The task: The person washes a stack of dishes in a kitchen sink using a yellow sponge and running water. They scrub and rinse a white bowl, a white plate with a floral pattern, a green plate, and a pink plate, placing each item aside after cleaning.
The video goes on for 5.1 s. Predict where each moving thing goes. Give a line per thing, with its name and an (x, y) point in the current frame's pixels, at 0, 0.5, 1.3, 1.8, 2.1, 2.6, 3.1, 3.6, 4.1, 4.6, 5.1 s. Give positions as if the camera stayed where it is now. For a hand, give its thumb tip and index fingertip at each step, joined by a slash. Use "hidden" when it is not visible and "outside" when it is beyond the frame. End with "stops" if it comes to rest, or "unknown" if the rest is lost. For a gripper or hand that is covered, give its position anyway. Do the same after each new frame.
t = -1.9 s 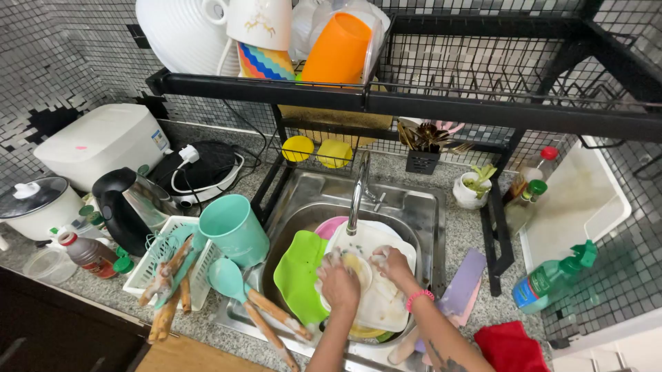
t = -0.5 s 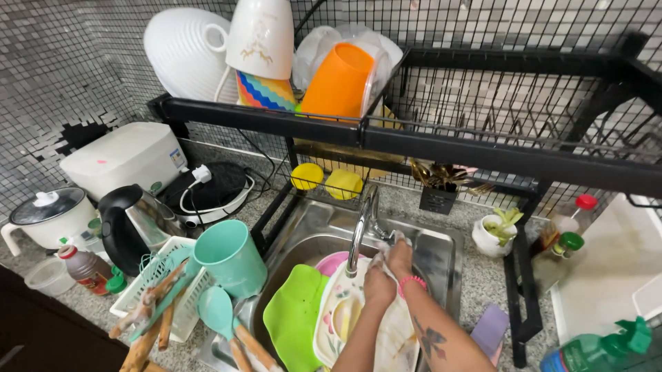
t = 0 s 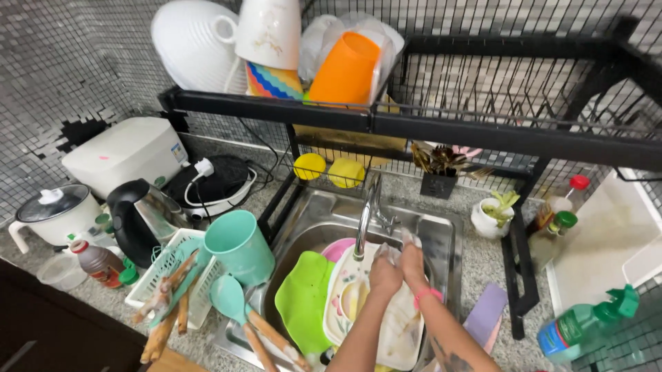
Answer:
small white bowl: (356, 301) (356, 301) (367, 300) (371, 288) (377, 283) (381, 281) (374, 280) (381, 283) stops
round yellow sponge: (358, 300) (358, 300) (358, 300) (367, 291) (376, 285) (378, 282) (371, 282) (405, 267) (399, 271) (411, 271) (413, 270)
left hand: (397, 256)/(389, 246) (391, 281)/(384, 261) (353, 298)/(355, 292) (357, 294)/(352, 288) (366, 289)/(357, 276) (375, 288)/(374, 278) (370, 289)/(354, 276) (374, 287)/(375, 281) stops
right hand: (405, 240)/(403, 243) (398, 263)/(393, 269) (372, 272)/(369, 265) (389, 295)/(397, 281) (398, 296)/(395, 291) (396, 291)/(395, 287) (379, 276)/(396, 269) (407, 264)/(408, 263) (406, 266)/(418, 263) (421, 268)/(431, 269) (424, 270)/(433, 268)

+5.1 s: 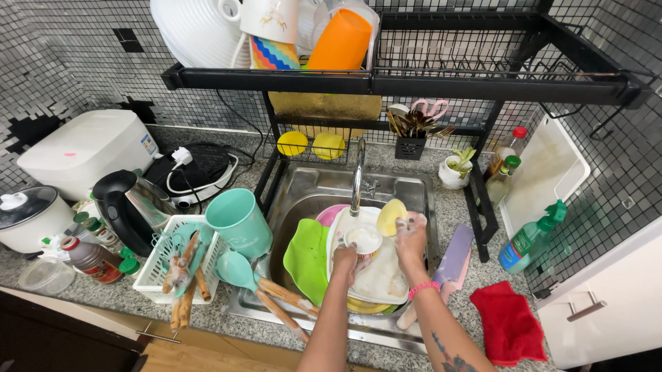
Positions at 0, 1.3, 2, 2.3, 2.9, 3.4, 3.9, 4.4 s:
small white bowl: (364, 239) (372, 237) (485, 316) (475, 312) (462, 316) stops
round yellow sponge: (391, 217) (374, 235) (479, 311) (469, 308) (379, 254) (363, 263) (364, 226) (361, 211)
left hand: (355, 242)/(357, 244) (353, 240)/(346, 234) (449, 298)/(447, 294) (439, 288)/(436, 285) (362, 255)/(360, 247) (356, 245)/(353, 249) (367, 228)/(366, 223) (360, 214)/(354, 206)
right hand: (399, 219)/(405, 216) (377, 238)/(382, 234) (489, 314)/(495, 298) (476, 302)/(485, 295) (382, 246)/(383, 246) (366, 246)/(363, 248) (373, 221)/(379, 208) (373, 195)/(371, 191)

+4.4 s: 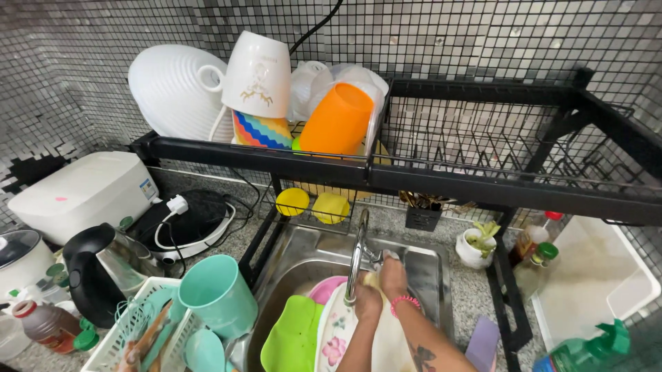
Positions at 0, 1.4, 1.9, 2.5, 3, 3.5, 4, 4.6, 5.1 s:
round yellow sponge: (371, 281) (387, 326) (369, 354) (370, 351) (355, 353) (318, 362) (355, 323) (363, 334) (358, 318)
square white floral plate: (362, 333) (366, 333) (366, 333) (372, 326) (357, 330) (312, 317) (348, 338) (381, 348) (394, 350)
chrome faucet handle: (384, 255) (367, 273) stops
left hand: (369, 284)/(364, 273) (340, 331)/(336, 328) (331, 352)/(326, 344) (345, 329)/(328, 323) (327, 322)/(327, 327) (285, 331)/(289, 335) (300, 350)/(308, 345) (321, 339)/(335, 342) (337, 337)/(346, 336)
right hand: (386, 262)/(384, 257) (385, 323)/(390, 318) (365, 365)/(374, 346) (368, 367)/(379, 334) (358, 366)/(359, 340) (325, 364)/(321, 349) (362, 339)/(352, 323) (376, 344)/(372, 338) (367, 325)/(364, 320)

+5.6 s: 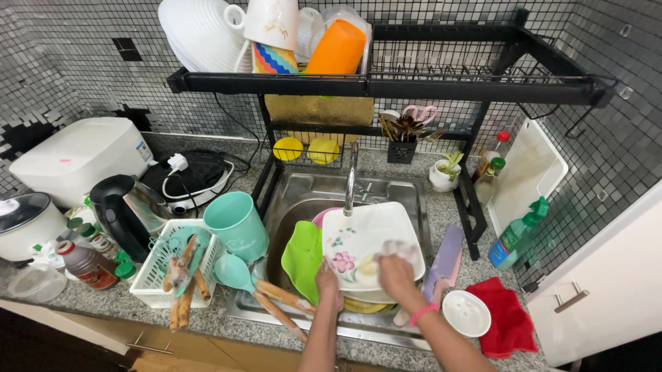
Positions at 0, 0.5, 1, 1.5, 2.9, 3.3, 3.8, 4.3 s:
round yellow sponge: (370, 267) (405, 235) (361, 245) (394, 225) (391, 222) (354, 275) (406, 233) (387, 270)
square white floral plate: (371, 246) (378, 249) (378, 253) (386, 258) (385, 256) (380, 254) (389, 252) (377, 243)
left hand: (326, 261)/(333, 256) (348, 260)/(355, 258) (337, 254)/(338, 257) (346, 257)/(347, 255) (342, 250)/(347, 260) (334, 256)/(343, 263) (344, 248)/(344, 251) (337, 250)/(341, 253)
right hand: (389, 266)/(378, 261) (420, 239)/(414, 230) (374, 252)/(371, 250) (398, 227)/(393, 221) (399, 225)/(393, 223) (370, 275)/(360, 268) (414, 235)/(410, 231) (405, 277)/(396, 267)

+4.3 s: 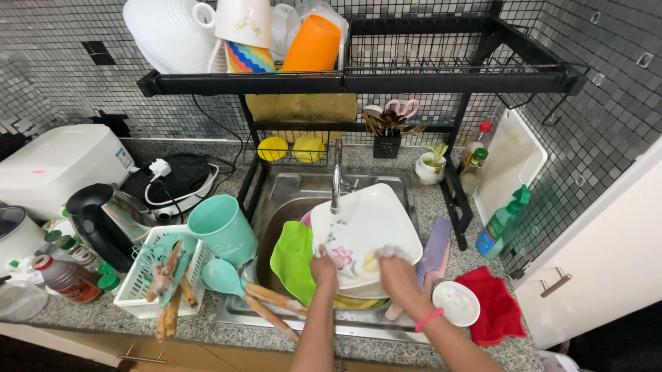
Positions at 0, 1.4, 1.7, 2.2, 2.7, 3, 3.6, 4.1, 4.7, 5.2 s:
round yellow sponge: (372, 261) (348, 251) (357, 282) (406, 228) (393, 202) (399, 173) (387, 213) (362, 233) (345, 207) (349, 203)
square white floral plate: (363, 237) (394, 254) (382, 243) (387, 230) (402, 228) (388, 229) (382, 225) (385, 231) stops
left hand: (324, 245)/(328, 248) (343, 248)/(346, 254) (339, 248)/(345, 249) (359, 218)/(359, 217) (378, 243)/(375, 231) (370, 240)/(368, 226) (349, 239)/(351, 229) (351, 239)/(353, 229) (345, 226)/(348, 213) (347, 234)/(352, 226)
right hand: (390, 267)/(381, 258) (360, 257)/(351, 247) (363, 290)/(357, 266) (411, 239)/(398, 226) (401, 220)/(386, 202) (401, 174)/(399, 164) (390, 232)/(381, 215) (372, 257)/(362, 231) (353, 234)/(338, 204) (349, 225)/(348, 200)

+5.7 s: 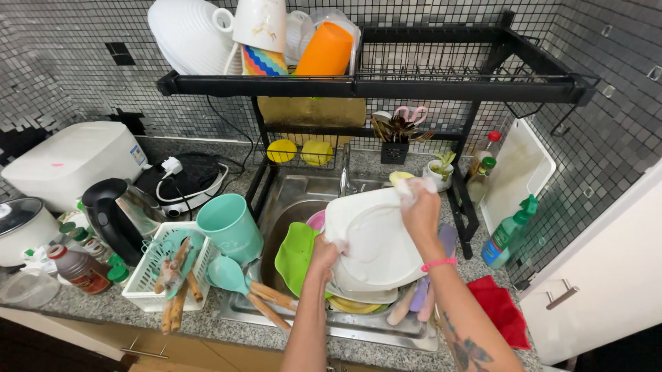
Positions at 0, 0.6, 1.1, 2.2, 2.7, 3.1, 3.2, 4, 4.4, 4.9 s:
round yellow sponge: (402, 182) (354, 203) (411, 209) (376, 250) (361, 266) (355, 264) (353, 266) (404, 173) (358, 189) (429, 207)
square white floral plate: (376, 239) (383, 240) (369, 235) (366, 216) (375, 221) (380, 221) (377, 223) (373, 227) (382, 232) (366, 221)
left hand: (344, 247)/(348, 232) (347, 239)/(349, 231) (336, 246)/(335, 237) (332, 241)/(327, 228) (340, 239)/(340, 231) (339, 238)/(342, 229) (338, 237)/(341, 228) (337, 241)/(336, 235) (344, 241)/(347, 231) (329, 235)/(326, 219)
right hand: (405, 195)/(405, 183) (365, 225)/(353, 205) (411, 223)/(412, 213) (381, 267)/(378, 250) (369, 282)/(359, 266) (368, 286)/(354, 271) (364, 288)/(350, 272) (408, 186)/(407, 175) (371, 203)/(362, 193) (429, 217)/(425, 206)

